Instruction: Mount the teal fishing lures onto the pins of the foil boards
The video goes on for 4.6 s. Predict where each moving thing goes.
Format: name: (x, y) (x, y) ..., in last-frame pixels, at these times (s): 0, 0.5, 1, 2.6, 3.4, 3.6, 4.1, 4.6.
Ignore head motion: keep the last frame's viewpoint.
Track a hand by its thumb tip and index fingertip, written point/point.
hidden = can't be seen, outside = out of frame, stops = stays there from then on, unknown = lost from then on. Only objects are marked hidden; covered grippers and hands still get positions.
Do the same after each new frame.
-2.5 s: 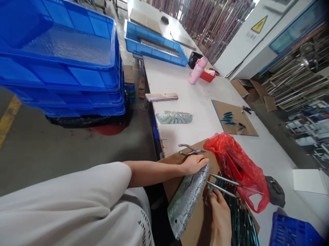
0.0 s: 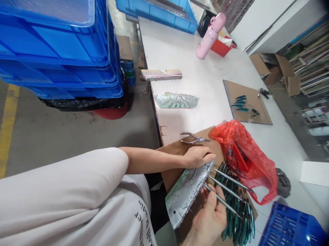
silver foil board with pins: (188, 193) (188, 186) (190, 185) stops
teal fishing lure: (223, 202) (220, 191) (224, 191) (225, 194) stops
left hand: (215, 157)/(212, 158) (211, 145)/(207, 152) (212, 146)/(208, 151) (214, 150)/(210, 153) stops
right hand: (211, 193)/(217, 188) (214, 177)/(217, 176) (219, 196)/(221, 193) (210, 198)/(213, 193) stops

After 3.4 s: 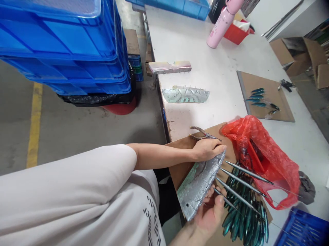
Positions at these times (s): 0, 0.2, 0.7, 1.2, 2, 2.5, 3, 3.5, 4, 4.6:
teal fishing lure: (225, 200) (225, 199) (229, 203) (228, 201) (237, 210) (236, 205) (233, 203) (234, 205) stops
teal fishing lure: hidden hidden hidden hidden hidden hidden hidden hidden (227, 200) (225, 217)
right hand: (219, 196)/(222, 192) (219, 196)/(222, 192) (220, 197)/(224, 193) (221, 197)/(222, 192) (220, 195)/(228, 191) (220, 192)/(223, 188) (223, 195)/(228, 192) (225, 195)/(225, 196) (224, 209)/(225, 208) (215, 209)/(215, 204)

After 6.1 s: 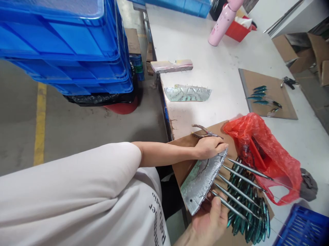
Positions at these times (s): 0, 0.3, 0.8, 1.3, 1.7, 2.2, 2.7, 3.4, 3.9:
teal fishing lure: hidden hidden hidden hidden (228, 206) (225, 218) (225, 219) (222, 219) (219, 213)
right hand: (216, 198)/(220, 194) (215, 197)/(221, 195) (215, 199)/(219, 192) (229, 193)/(233, 193) (221, 211)/(226, 208) (219, 216)/(219, 213) (216, 211)/(219, 208) (219, 212)/(221, 205) (218, 210)/(217, 204)

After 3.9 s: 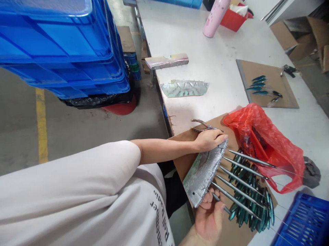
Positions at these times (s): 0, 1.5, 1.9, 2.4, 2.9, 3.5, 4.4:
teal fishing lure: (222, 204) (235, 211) (234, 211) (236, 213) (235, 209) (233, 209) (232, 208)
right hand: (221, 201)/(220, 196) (220, 197)/(221, 195) (220, 198)/(217, 195) (218, 196)/(218, 195) (218, 195)/(219, 192) (215, 194)/(214, 191) (239, 222)/(245, 225)

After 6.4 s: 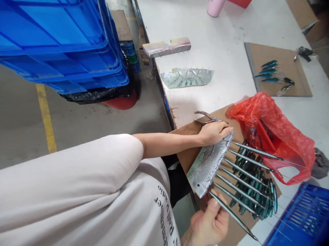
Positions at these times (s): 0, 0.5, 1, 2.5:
teal fishing lure: (243, 182) (243, 183) (242, 182) (237, 177)
teal fishing lure: (240, 191) (240, 192) (239, 191) (233, 184)
teal fishing lure: (236, 200) (236, 200) (235, 199) (229, 194)
teal fishing lure: (233, 216) (232, 215) (230, 213) (225, 207)
right hand: (215, 200)/(219, 196) (214, 199)/(218, 196) (213, 198)/(215, 193) (218, 188)/(221, 177)

